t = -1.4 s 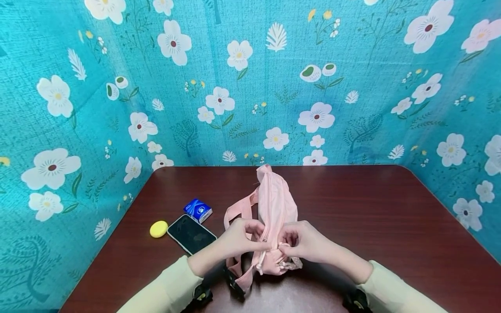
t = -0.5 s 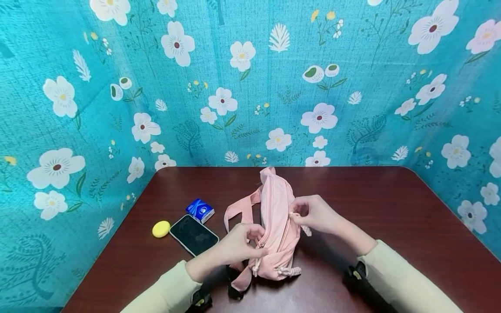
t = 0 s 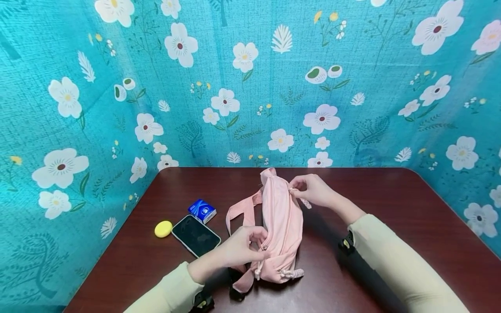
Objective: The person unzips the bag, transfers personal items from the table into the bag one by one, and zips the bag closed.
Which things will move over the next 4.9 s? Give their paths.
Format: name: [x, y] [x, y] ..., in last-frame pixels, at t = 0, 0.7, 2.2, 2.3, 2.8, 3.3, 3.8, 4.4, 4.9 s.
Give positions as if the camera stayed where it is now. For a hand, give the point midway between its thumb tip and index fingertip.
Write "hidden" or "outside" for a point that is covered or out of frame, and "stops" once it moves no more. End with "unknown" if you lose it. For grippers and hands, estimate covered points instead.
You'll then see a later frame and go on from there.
left hand: [272, 250] [274, 254] [274, 237] [274, 237] [274, 233] [269, 227] [256, 229] [263, 229] [263, 229]
right hand: [295, 192] [292, 183] [301, 214] [299, 216] [297, 218] [297, 218] [309, 218] [300, 218] [297, 223]

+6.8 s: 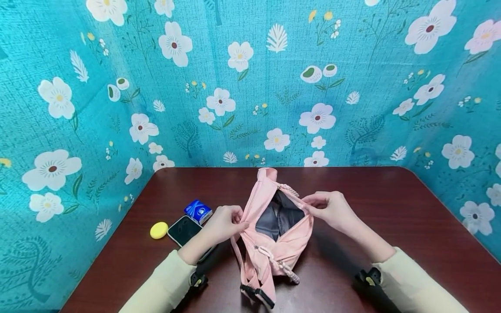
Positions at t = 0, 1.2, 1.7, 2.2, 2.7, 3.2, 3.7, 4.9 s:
blue tissue pack: [198, 211] [198, 211] [198, 211] [199, 211] [199, 212] [202, 210] [207, 203] [250, 208]
left hand: [250, 225] [232, 217] [212, 206] [206, 208] [205, 211] [207, 210] [212, 203] [252, 208]
right hand: [306, 205] [296, 208] stops

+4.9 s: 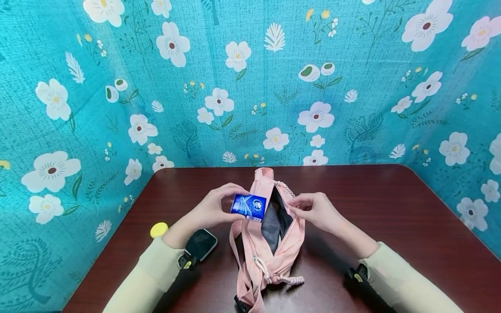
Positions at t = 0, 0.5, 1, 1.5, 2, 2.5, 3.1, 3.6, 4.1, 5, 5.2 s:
blue tissue pack: [249, 207] [262, 213] [274, 223] [277, 223] stops
left hand: [251, 207] [264, 212] [277, 222] [279, 223] [276, 216] [271, 213] [240, 220] [217, 226] [198, 230] [199, 239] [199, 239]

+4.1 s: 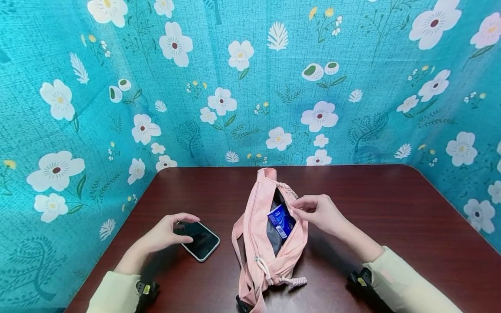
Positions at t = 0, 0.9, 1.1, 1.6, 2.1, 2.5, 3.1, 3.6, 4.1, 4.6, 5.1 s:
smartphone in pale case: [196, 239] [196, 240] [196, 240] [202, 236] [206, 236] [205, 235] [198, 236] [204, 226] [217, 217] [237, 216] [254, 218]
left hand: [200, 229] [201, 239] [201, 239] [207, 236] [213, 237] [214, 235] [205, 233] [210, 221] [222, 212] [243, 208] [256, 209]

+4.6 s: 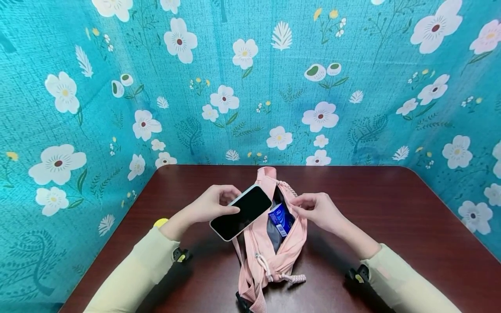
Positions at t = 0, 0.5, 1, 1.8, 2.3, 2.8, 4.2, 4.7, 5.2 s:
smartphone in pale case: [240, 213] [257, 216] [265, 214] [281, 218] [285, 221] stops
left hand: [245, 206] [258, 207] [265, 206] [282, 213] [285, 222] [283, 221] [266, 211] [245, 210] [223, 213]

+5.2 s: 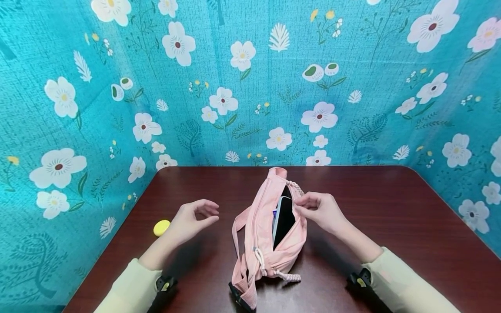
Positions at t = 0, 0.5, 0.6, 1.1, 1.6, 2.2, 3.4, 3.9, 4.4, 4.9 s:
round yellow case: [161, 228] [161, 228] [161, 228] [161, 228] [161, 228] [162, 227] [166, 230] [175, 219] [197, 213] [212, 207]
left hand: [222, 214] [204, 220] [199, 220] [177, 224] [169, 229] [170, 227] [175, 230] [184, 219] [205, 213] [219, 207]

